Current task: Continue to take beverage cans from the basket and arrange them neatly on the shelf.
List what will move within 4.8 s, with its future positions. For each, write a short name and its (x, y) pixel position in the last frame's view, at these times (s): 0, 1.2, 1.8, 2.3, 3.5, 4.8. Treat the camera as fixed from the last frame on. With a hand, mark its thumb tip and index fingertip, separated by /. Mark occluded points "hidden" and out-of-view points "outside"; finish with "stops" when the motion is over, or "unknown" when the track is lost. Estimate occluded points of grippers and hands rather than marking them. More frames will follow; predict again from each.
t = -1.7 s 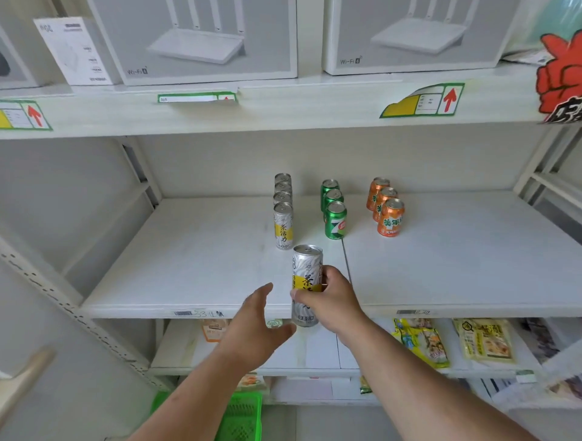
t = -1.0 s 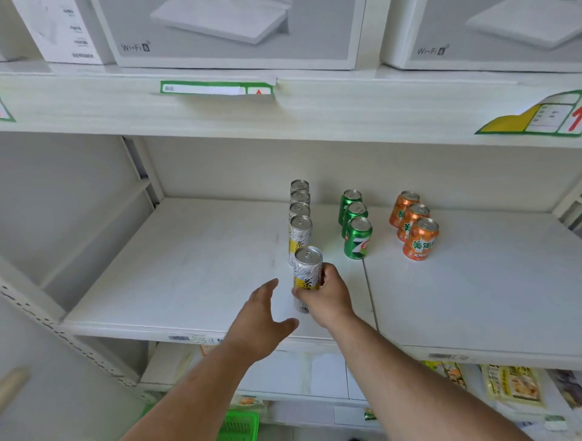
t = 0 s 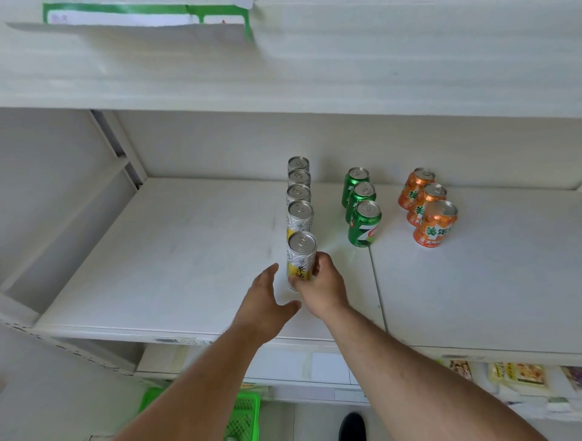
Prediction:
left hand: (298, 299)/(272, 261) (284, 317)/(260, 272) outside/(202, 423) outside outside outside
right hand: (290, 277)/(305, 258) (299, 309)/(324, 282) outside/(296, 419) outside outside outside/(192, 437)

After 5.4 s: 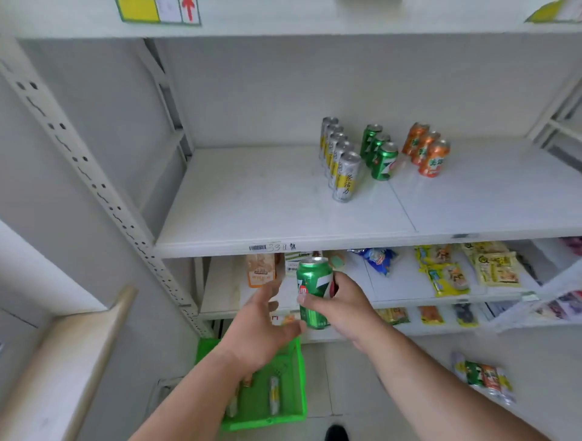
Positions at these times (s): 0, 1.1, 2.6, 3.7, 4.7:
green 7-Up can: (315, 292) (469, 216) (405, 182) (394, 171) (394, 171)
left hand: (305, 322)/(281, 276) (455, 244)/(421, 207) (402, 204)/(379, 182) (402, 196)/(376, 175) (375, 333)/(337, 302)
right hand: (299, 300)/(310, 284) (452, 219)/(463, 208) (392, 194)/(409, 179) (394, 188)/(404, 176) (410, 314)/(394, 278)

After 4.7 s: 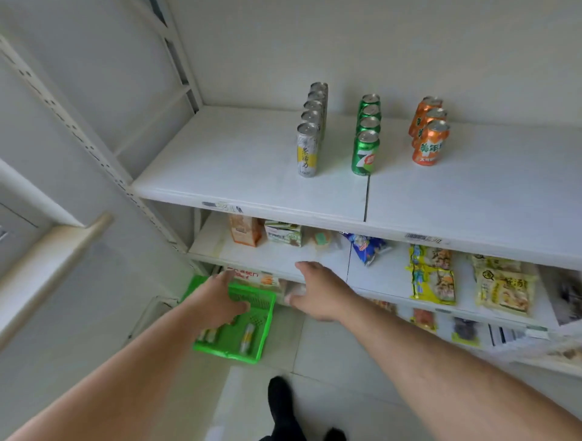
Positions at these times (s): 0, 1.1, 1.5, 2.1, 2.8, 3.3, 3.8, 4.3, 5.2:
silver and yellow can: (247, 338) (247, 338) (247, 338) (247, 338) (235, 339) (227, 316) (201, 268) (226, 244) (439, 230)
left hand: (248, 305)/(233, 269) (159, 321)/(158, 305) (199, 326)/(195, 315) (230, 340)/(228, 327) (219, 340)/(222, 332) (213, 325)/(213, 310) (180, 300)/(187, 274) (197, 288)/(210, 236) (416, 263)/(396, 215)
right hand: (286, 297)/(298, 262) (186, 320)/(205, 304) (220, 324)/(232, 322) (243, 345)/(247, 347) (225, 341)/(237, 341) (218, 316)/(225, 315) (188, 274)/(201, 268) (205, 247)/(226, 240) (423, 234)/(434, 226)

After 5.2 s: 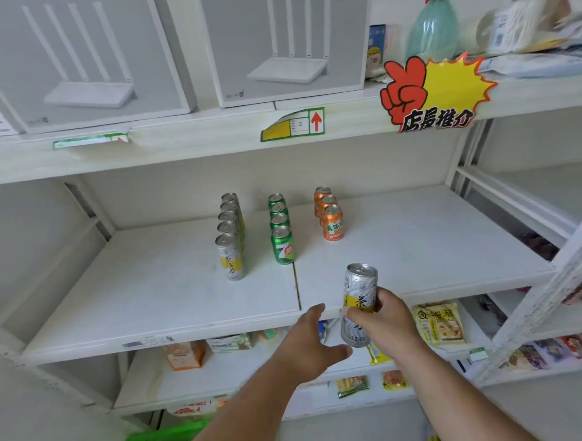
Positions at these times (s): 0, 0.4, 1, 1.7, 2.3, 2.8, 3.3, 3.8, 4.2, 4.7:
silver and yellow can: (358, 305) (376, 265) (389, 222) (383, 214) (371, 199) (366, 195) stops
left hand: (350, 345)/(321, 299) (366, 304)/(340, 267) (391, 254)/(364, 230) (386, 241)/(363, 220) (377, 224)/(356, 206) (376, 213)/(355, 196) (382, 243)/(357, 220) (335, 301)/(312, 272) (299, 421)/(273, 380) outside
right hand: (348, 312)/(353, 301) (364, 271)/(376, 261) (381, 230)/(387, 222) (376, 225)/(385, 215) (367, 211)/(372, 203) (365, 206)/(375, 196) (379, 230)/(387, 219) (358, 283)/(366, 268) (360, 382)/(366, 360) outside

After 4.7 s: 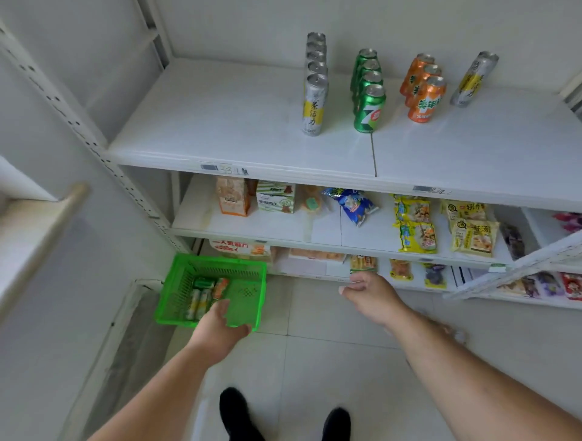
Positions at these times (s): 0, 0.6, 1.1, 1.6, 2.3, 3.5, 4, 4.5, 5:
orange Mirinda can: (219, 288) (219, 288) (219, 288) (219, 288) (224, 297) (236, 189) (358, 155) (461, 148) (462, 138)
left hand: (251, 328)/(227, 299) (191, 306)/(172, 290) (211, 292)/(196, 283) (219, 302)/(208, 294) (221, 302)/(213, 295) (205, 234)/(199, 183) (326, 198)/(310, 146) (439, 180)/(412, 138) (440, 164)/(417, 127)
right hand: (338, 291)/(347, 280) (242, 282)/(254, 273) (236, 282)/(235, 271) (230, 290)/(217, 282) (224, 307)/(230, 301) (222, 209)/(235, 186) (338, 158)/(348, 153) (441, 154)/(451, 141) (443, 147)/(455, 133)

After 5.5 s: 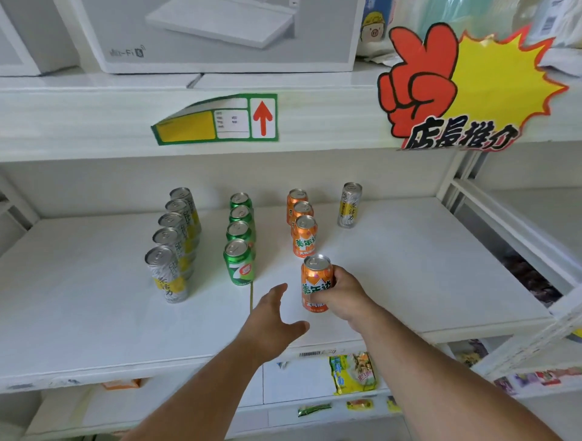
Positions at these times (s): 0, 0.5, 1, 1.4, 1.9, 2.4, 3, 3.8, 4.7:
orange Mirinda can: (317, 283) (316, 266) (315, 263) (311, 251) (309, 253) (309, 253) (309, 253) hidden hidden
left hand: (309, 321)/(284, 279) (314, 302)/(290, 270) (314, 296)/(290, 265) (311, 282)/(285, 254) (298, 293)/(271, 259) (226, 370)/(200, 320) outside outside outside
right hand: (306, 300)/(315, 274) (305, 282)/(314, 257) (303, 274)/(319, 261) (299, 260)/(315, 248) (298, 280)/(317, 266) (240, 344)/(267, 302) outside outside outside

